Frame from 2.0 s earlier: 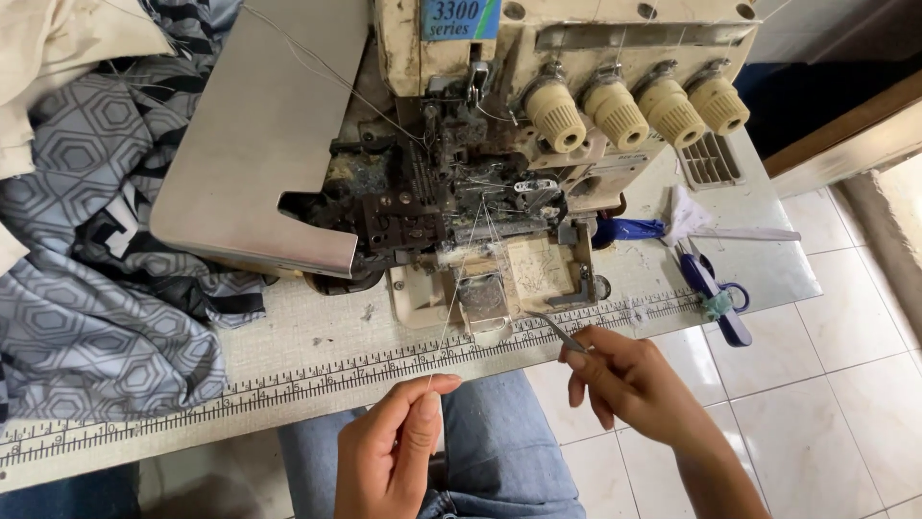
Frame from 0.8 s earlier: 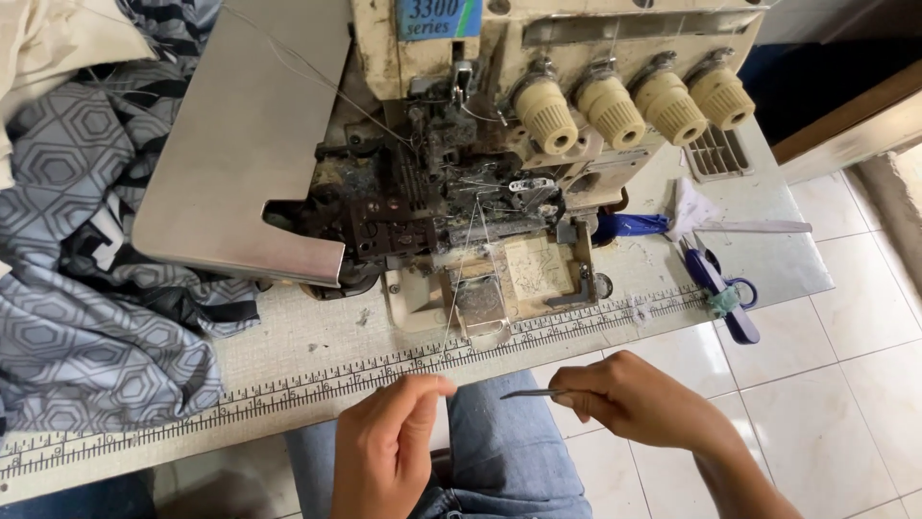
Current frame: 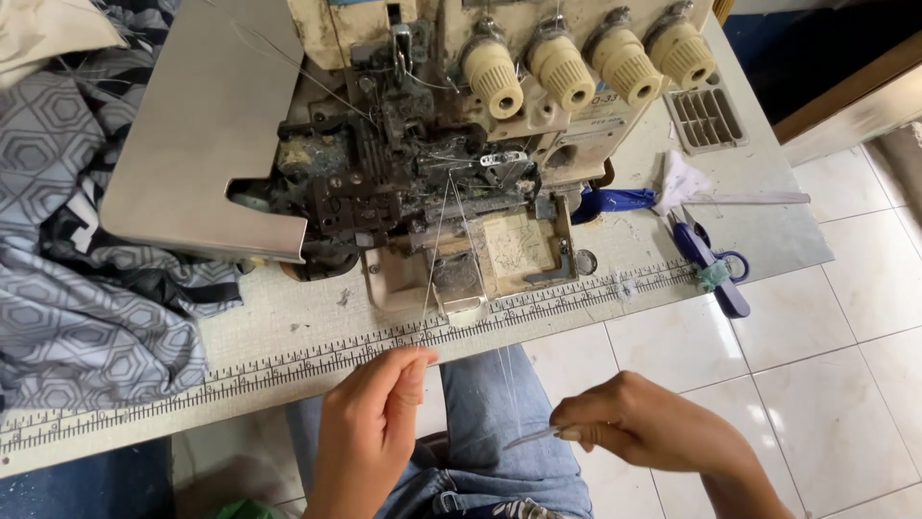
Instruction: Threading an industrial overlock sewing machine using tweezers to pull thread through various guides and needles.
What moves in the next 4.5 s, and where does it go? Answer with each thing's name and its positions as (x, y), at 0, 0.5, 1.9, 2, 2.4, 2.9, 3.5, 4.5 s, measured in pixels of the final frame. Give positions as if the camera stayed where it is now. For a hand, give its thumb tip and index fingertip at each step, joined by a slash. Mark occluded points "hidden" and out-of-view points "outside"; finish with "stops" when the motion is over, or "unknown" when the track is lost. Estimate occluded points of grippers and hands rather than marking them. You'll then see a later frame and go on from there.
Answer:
metal tweezers: (540, 434) (542, 452) (565, 257) (569, 254) (573, 238) (547, 222) (542, 218) (545, 248)
white thread: (429, 296) (458, 319) (412, 348) (418, 344) (405, 315) (416, 280) (391, 263) (413, 247)
cream hinged machine cover: (504, 255) (504, 255) (529, 232) (533, 223) (530, 201) (524, 189) (522, 191) (529, 222)
left hand: (416, 371)/(433, 363) (483, 380)/(489, 402) (398, 417)/(420, 438) (389, 412)/(414, 434) (366, 368)/(401, 383) (384, 312)/(412, 346) (338, 298)/(374, 328) (349, 262)/(377, 327)
right hand: (564, 437)/(557, 441) (554, 477)/(539, 451) (584, 250)/(574, 245) (585, 249)/(576, 244) (571, 240)/(580, 231) (559, 228)/(557, 209) (552, 228)/(551, 211) (562, 247)/(553, 241)

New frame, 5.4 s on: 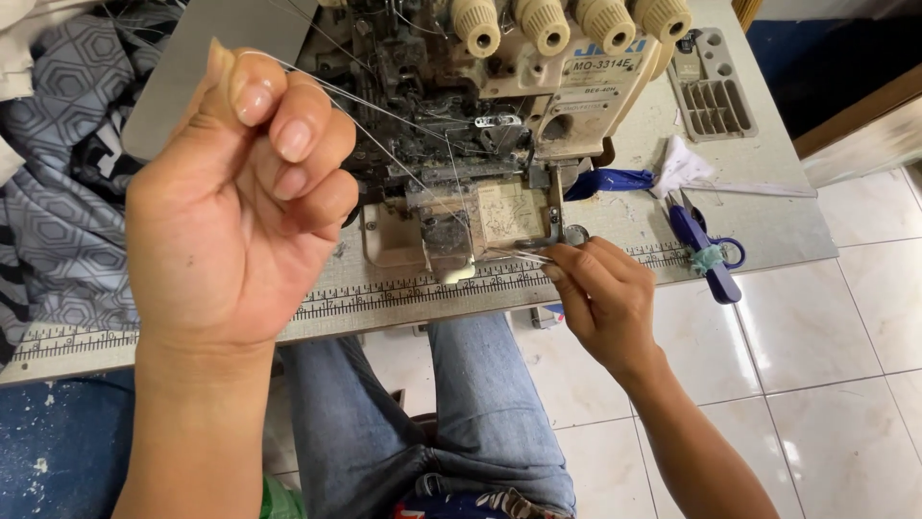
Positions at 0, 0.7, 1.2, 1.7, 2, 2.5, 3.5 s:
metal tweezers: (527, 257) (513, 287) (534, 256) (534, 251) (535, 278) (524, 277) (540, 293)
white thread: (353, 101) (328, 122) (397, 216) (434, 169) (431, 159) (439, 171) (399, 206)
cream hinged machine cover: (503, 216) (503, 216) (503, 216) (521, 178) (523, 174) (530, 183) (500, 218)
left hand: (232, 63)/(256, 120) (236, 115)/(251, 174) (436, 291)/(448, 320) (413, 178)/(426, 219) (407, 163)/(417, 209) (413, 181)/(423, 225) (363, 269)/(379, 288)
right hand: (550, 260)/(547, 258) (524, 305)/(528, 281) (562, 261)/(565, 274) (556, 257)/(549, 266) (558, 288)/(558, 283) (555, 289)/(554, 268) (565, 303)/(566, 290)

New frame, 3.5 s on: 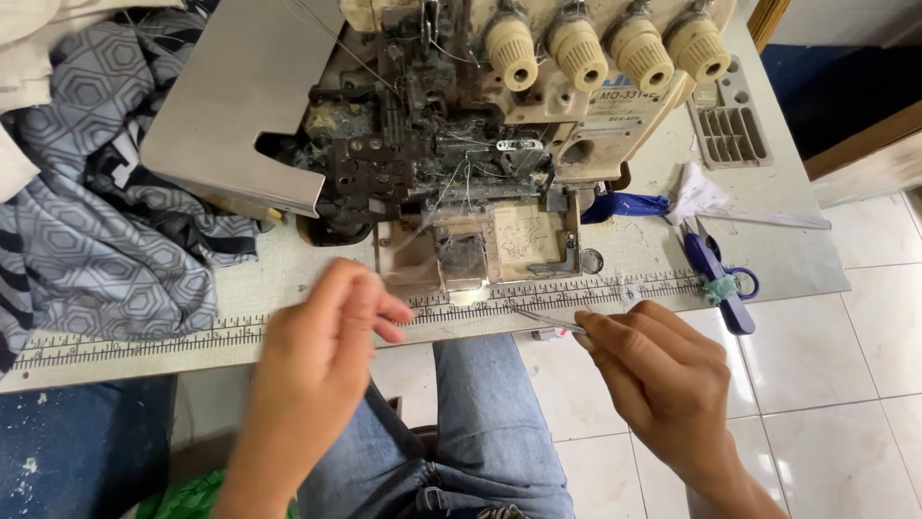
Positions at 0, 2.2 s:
metal tweezers: (555, 321) (404, 392)
left hand: (377, 291)/(391, 310) (235, 431)/(269, 375)
right hand: (580, 333)/(581, 321) (362, 394)/(343, 408)

